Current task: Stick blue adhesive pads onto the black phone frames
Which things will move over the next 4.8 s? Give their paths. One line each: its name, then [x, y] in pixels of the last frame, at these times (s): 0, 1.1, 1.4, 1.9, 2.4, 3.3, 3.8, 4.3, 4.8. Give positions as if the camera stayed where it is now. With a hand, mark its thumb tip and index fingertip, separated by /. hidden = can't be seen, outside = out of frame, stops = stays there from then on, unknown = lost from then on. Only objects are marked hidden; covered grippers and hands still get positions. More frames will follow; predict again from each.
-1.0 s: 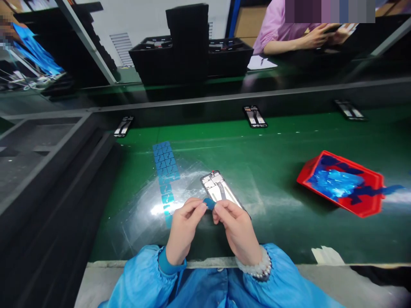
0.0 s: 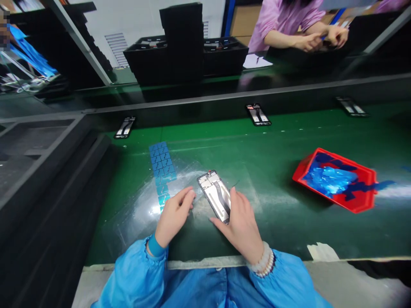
black phone frame: [218, 197] [210, 221] [211, 221] [211, 223] [213, 225] [216, 225] [214, 226] [214, 227] [205, 219]
blue adhesive pad: [234, 187] [208, 199] [208, 199] [208, 200] [208, 202] [210, 203] [208, 203] hidden hidden
left hand: [194, 193]/[194, 189] [209, 206]/[206, 182] [209, 207]/[207, 183] [207, 199]/[208, 186] [209, 200]/[205, 189] [210, 213]/[203, 184] [210, 212]/[204, 184] [210, 210]/[205, 185] [202, 196]/[200, 187]
right hand: [214, 214]/[230, 186] [213, 196]/[215, 204] [213, 196]/[214, 204] [214, 197]/[215, 204] [214, 200]/[217, 206] [216, 202]/[214, 191] [218, 199]/[215, 188] [211, 201]/[208, 204] [363, 165]/[360, 172]

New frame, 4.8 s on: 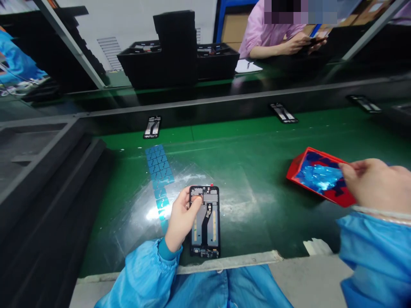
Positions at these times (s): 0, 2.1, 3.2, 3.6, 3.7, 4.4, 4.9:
black phone frame: [205, 221] [217, 119] stops
black phone frame: [152, 127] [185, 135] [218, 197] stops
blue adhesive pad: hidden hidden hidden hidden hidden [183, 207] [195, 212]
left hand: [201, 197]/[198, 188] [183, 202]/[187, 191] [163, 221]/[168, 211] [162, 219]/[165, 218] [162, 218]/[165, 217] [174, 209]/[180, 202] [189, 206]/[195, 202]
right hand: [351, 162]/[349, 169] [184, 142]/[193, 128] [157, 221]/[160, 223] [158, 220]/[162, 222] [156, 220]/[161, 222] [191, 210]/[187, 210] [203, 218]/[197, 220]

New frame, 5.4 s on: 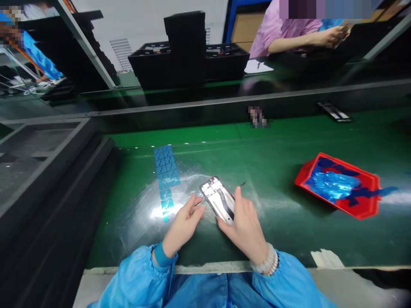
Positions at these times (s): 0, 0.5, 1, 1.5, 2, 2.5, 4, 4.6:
black phone frame: [220, 202] [216, 222] [216, 224] [217, 225] [217, 225] [217, 225] [219, 222] [217, 227]
blue adhesive pad: [242, 185] [219, 201] [212, 200] [210, 201] [209, 201] [210, 202] [210, 206] [213, 206]
left hand: [204, 204]/[199, 192] [209, 204]/[207, 186] [210, 207]/[207, 187] [211, 208]/[208, 188] [211, 207]/[209, 189] [211, 207]/[211, 191] [207, 206]/[207, 195] [206, 207]/[208, 191]
right hand: [220, 215]/[237, 187] [226, 200]/[226, 206] [218, 197]/[219, 205] [216, 198]/[217, 207] [216, 198]/[217, 207] [216, 199]/[217, 207] [215, 202]/[223, 187] [224, 203]/[220, 192]

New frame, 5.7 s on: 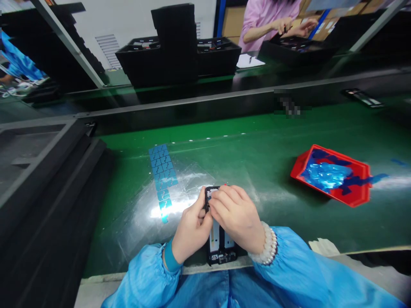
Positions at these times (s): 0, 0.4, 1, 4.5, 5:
black phone frame: [220, 226] [211, 214] [218, 221] hidden hidden
empty black foam tray: [27, 163] [27, 163] [27, 163] outside outside
left hand: [210, 212]/[204, 187] [202, 208]/[198, 182] [208, 208]/[206, 185] outside unknown
right hand: [213, 203]/[210, 205] [287, 188]/[280, 185] [231, 203]/[215, 198] unknown

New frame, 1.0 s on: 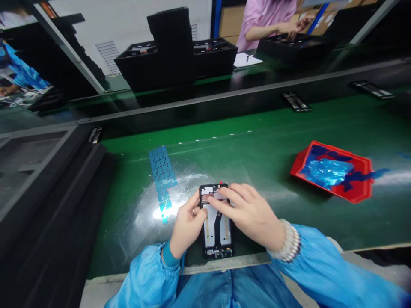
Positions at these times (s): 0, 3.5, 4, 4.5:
empty black foam tray: [27, 169] outside outside outside
left hand: [207, 209]/[205, 186] outside unknown

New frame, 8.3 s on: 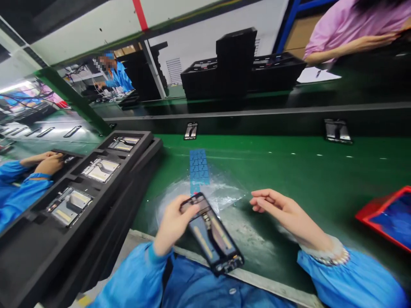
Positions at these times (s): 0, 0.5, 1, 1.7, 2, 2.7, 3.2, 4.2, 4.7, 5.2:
black phone frame: [212, 234] [241, 201] [241, 201] [241, 201] [241, 201] [241, 201] [238, 216] [237, 232] stops
blue adhesive pad: hidden hidden hidden [212, 208] [219, 203] [235, 207] [255, 211] [234, 209] stops
left hand: [205, 197]/[203, 196] [211, 201]/[211, 184] [200, 199]/[201, 192] [208, 202]/[212, 201] [215, 199]/[217, 200] [218, 201]/[217, 193] [229, 203]/[220, 185] [233, 215]/[232, 196] stops
right hand: [258, 200]/[252, 196] [266, 198]/[260, 196] [200, 196]/[198, 193] [213, 200]/[215, 207] [225, 205]/[225, 202] [239, 215]/[240, 214] [242, 235]/[254, 213] [241, 205]/[241, 214] stops

